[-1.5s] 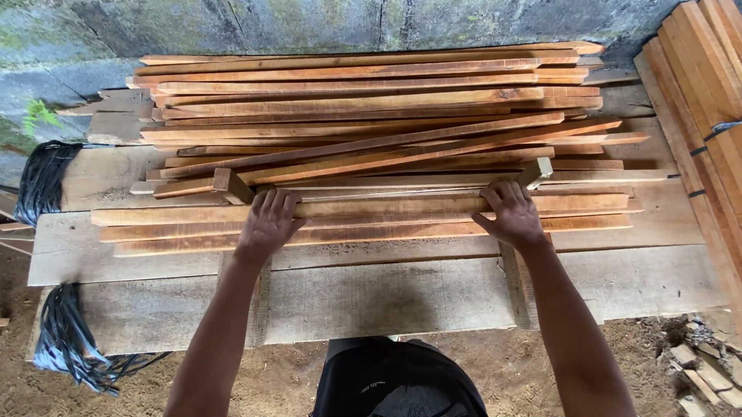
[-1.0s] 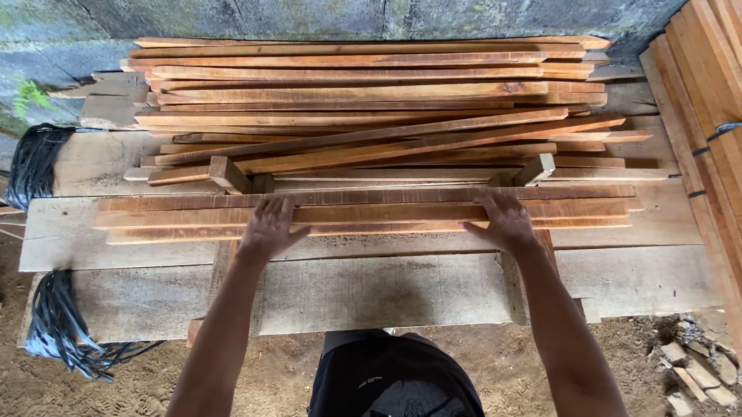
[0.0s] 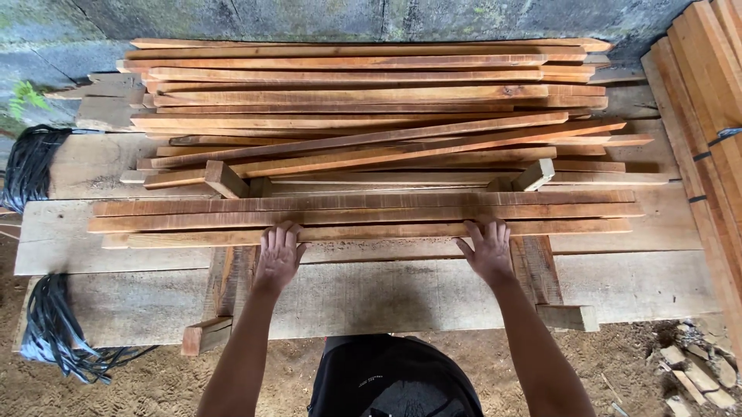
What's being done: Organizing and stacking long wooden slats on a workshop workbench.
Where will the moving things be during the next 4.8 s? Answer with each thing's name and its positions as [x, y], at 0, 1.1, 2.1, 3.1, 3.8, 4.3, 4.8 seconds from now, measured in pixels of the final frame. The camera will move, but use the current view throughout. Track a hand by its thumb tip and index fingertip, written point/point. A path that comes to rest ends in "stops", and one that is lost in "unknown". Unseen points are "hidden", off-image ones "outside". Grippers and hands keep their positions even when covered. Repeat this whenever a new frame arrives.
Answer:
left hand: [308, 245]/[297, 229] [341, 245]/[331, 192] [370, 244]/[366, 194] [312, 221]/[303, 199] [297, 198]/[294, 205] [297, 197]/[295, 207] [287, 165]/[284, 158]
right hand: [454, 241]/[468, 223] [422, 242]/[421, 189] [397, 243]/[401, 193] [431, 225]/[440, 198] [433, 197]/[448, 204] [430, 191]/[446, 206] [431, 149]/[440, 144]

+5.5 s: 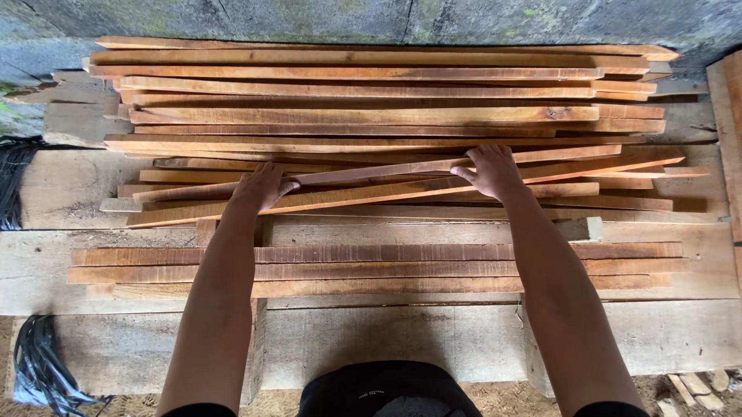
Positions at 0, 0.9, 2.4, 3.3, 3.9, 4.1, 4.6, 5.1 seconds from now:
long reddish-brown wooden slat: [378, 171] [371, 174] [369, 283] [371, 322] [371, 313] [369, 314] [373, 314] [367, 313]
left hand: [294, 183]/[282, 175] [282, 190]/[255, 159] [271, 270]/[243, 257] [285, 321]/[264, 299] [265, 312]/[246, 296] [270, 311]/[248, 286] [310, 313]/[296, 257] [343, 319]/[347, 251]
right hand: [454, 168]/[467, 157] [494, 183]/[513, 156] [491, 274]/[507, 258] [468, 322]/[480, 305] [478, 314]/[492, 299] [473, 312]/[500, 289] [449, 318]/[460, 259] [419, 320]/[420, 256]

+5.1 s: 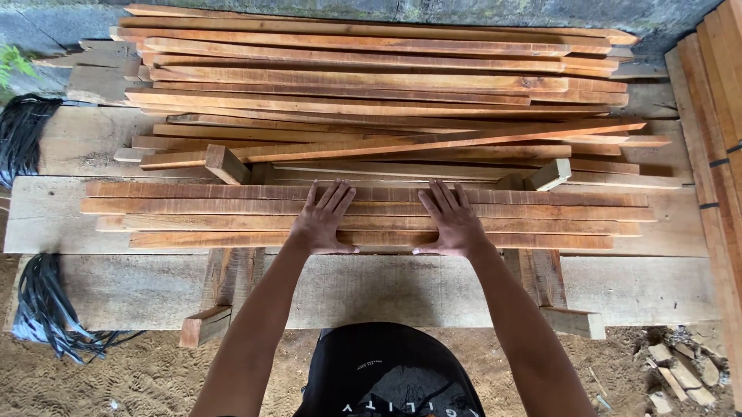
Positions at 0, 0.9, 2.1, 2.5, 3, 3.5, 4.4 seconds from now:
pointed wooden slat with a knot: [361, 80] [361, 80] [361, 80] [361, 80] [366, 82] [367, 92] [366, 106]
left hand: [350, 253]/[353, 190] [357, 196]/[338, 189] [334, 169]/[325, 179] [305, 127]/[299, 128] [292, 108]/[286, 85] [289, 112]/[284, 91] [290, 113]/[268, 83]
right hand: [419, 252]/[418, 192] [413, 199]/[433, 194] [428, 173]/[435, 175] [443, 120]/[449, 117] [452, 108]/[457, 86] [456, 113]/[462, 90] [463, 128]/[485, 106]

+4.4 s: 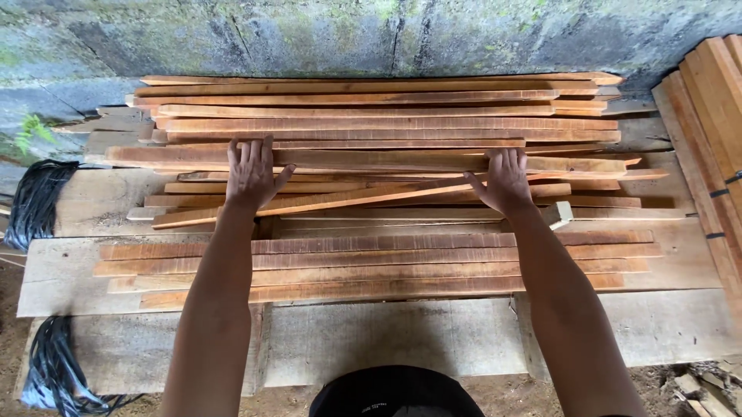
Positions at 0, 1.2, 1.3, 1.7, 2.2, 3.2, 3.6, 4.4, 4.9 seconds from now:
pointed wooden slat with a knot: [368, 160] [381, 232] [376, 246] [376, 263] [383, 280] [386, 288] [385, 277] stops
left hand: [291, 165]/[269, 137] [292, 238]/[275, 217] [283, 238]/[274, 226] [295, 259]/[276, 240] [306, 290]/[282, 272] [312, 297]/[298, 261] [304, 293]/[295, 273] [300, 294]/[291, 273] [283, 279]/[286, 251]
right hand: [466, 174]/[488, 154] [497, 235]/[512, 219] [507, 233]/[510, 227] [487, 259]/[502, 237] [486, 280]/[495, 262] [469, 289]/[484, 256] [476, 285]/[485, 269] [472, 287]/[486, 263] [483, 279]/[482, 259]

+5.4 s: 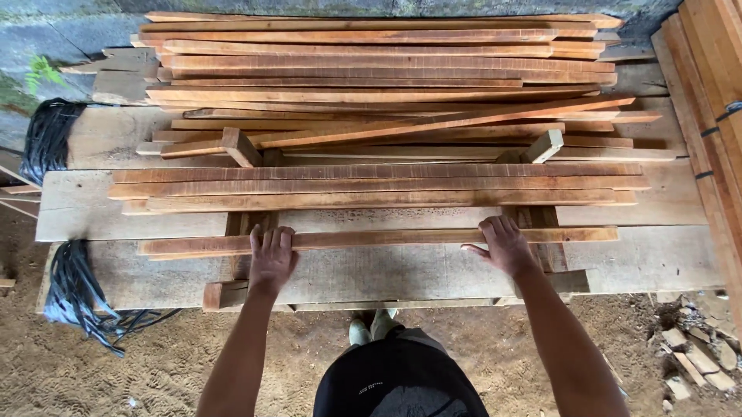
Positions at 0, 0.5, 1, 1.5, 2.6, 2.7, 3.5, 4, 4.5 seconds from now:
long reddish-brown wooden slat: [379, 239] [386, 248] [386, 248] [386, 248] [384, 212] stops
pointed wooden slat with a knot: [380, 200] [378, 231] [380, 219] [376, 215] [380, 202] [378, 198] [376, 190] stops
left hand: [294, 253]/[290, 234] [306, 230]/[292, 224] [297, 228]/[292, 208] [300, 222]/[289, 223] [304, 220]/[296, 187] [306, 219]/[299, 186] [345, 227]/[343, 176] stops
right hand: [467, 242]/[482, 227] [472, 232]/[478, 223] [468, 225]/[471, 208] [464, 223]/[478, 222] [455, 223]/[472, 188] [455, 220]/[466, 183] [431, 222]/[435, 175] stops

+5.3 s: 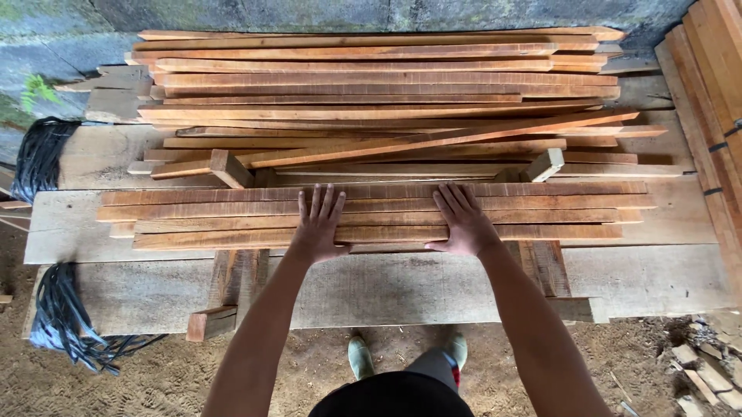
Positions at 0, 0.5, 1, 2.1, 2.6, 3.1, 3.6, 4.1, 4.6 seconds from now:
pointed wooden slat with a knot: [377, 219] [378, 221] [385, 219] stops
left hand: [347, 249]/[343, 193] [420, 248]/[426, 195] [425, 247]/[432, 193] [464, 242]/[464, 192] [468, 244]/[465, 193] [471, 245]/[465, 193] [471, 245]/[463, 192] [459, 246]/[467, 196] [463, 246]/[467, 193]
right hand: [427, 243]/[433, 193] [433, 244]/[434, 193] [526, 250]/[519, 188] [546, 242]/[547, 195] [559, 236]/[565, 196] [543, 238]/[565, 186] [538, 242]/[556, 186] [545, 242]/[556, 191] [507, 244]/[501, 190]

